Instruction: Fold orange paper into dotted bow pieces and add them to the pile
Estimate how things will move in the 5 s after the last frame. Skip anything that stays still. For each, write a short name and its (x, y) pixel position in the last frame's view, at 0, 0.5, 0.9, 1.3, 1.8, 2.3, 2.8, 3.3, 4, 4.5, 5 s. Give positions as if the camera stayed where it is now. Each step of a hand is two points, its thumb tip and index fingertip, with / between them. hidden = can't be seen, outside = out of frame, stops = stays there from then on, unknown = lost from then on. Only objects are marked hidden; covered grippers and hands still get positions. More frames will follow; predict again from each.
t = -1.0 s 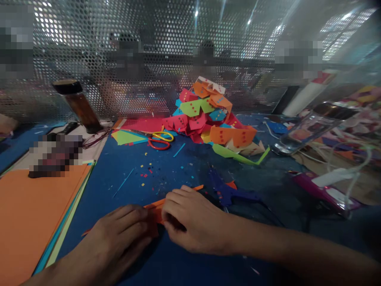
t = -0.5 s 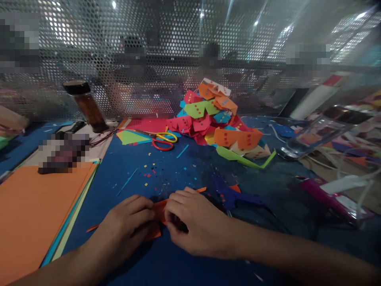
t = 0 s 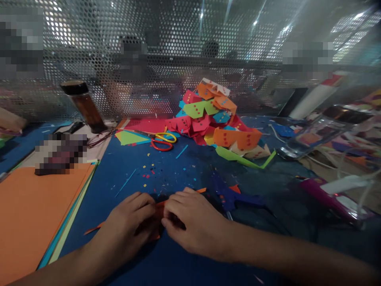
left hand: (154, 219)/(159, 224) (149, 222)/(157, 227) (151, 225)/(163, 225) (151, 225)/(159, 229) (150, 228)/(155, 240) (147, 228)/(156, 239) (147, 227)/(157, 236) (148, 229)/(156, 237) (148, 229)/(159, 231) (148, 229)/(155, 236) (149, 228)/(159, 236)
right hand: (165, 220)/(171, 223) (167, 219)/(172, 224) (166, 222)/(172, 225) (167, 222)/(172, 226) (166, 224)/(167, 225) (169, 231)/(164, 229) (172, 230)/(167, 233) (177, 237)/(171, 241) (177, 229)/(166, 231) stops

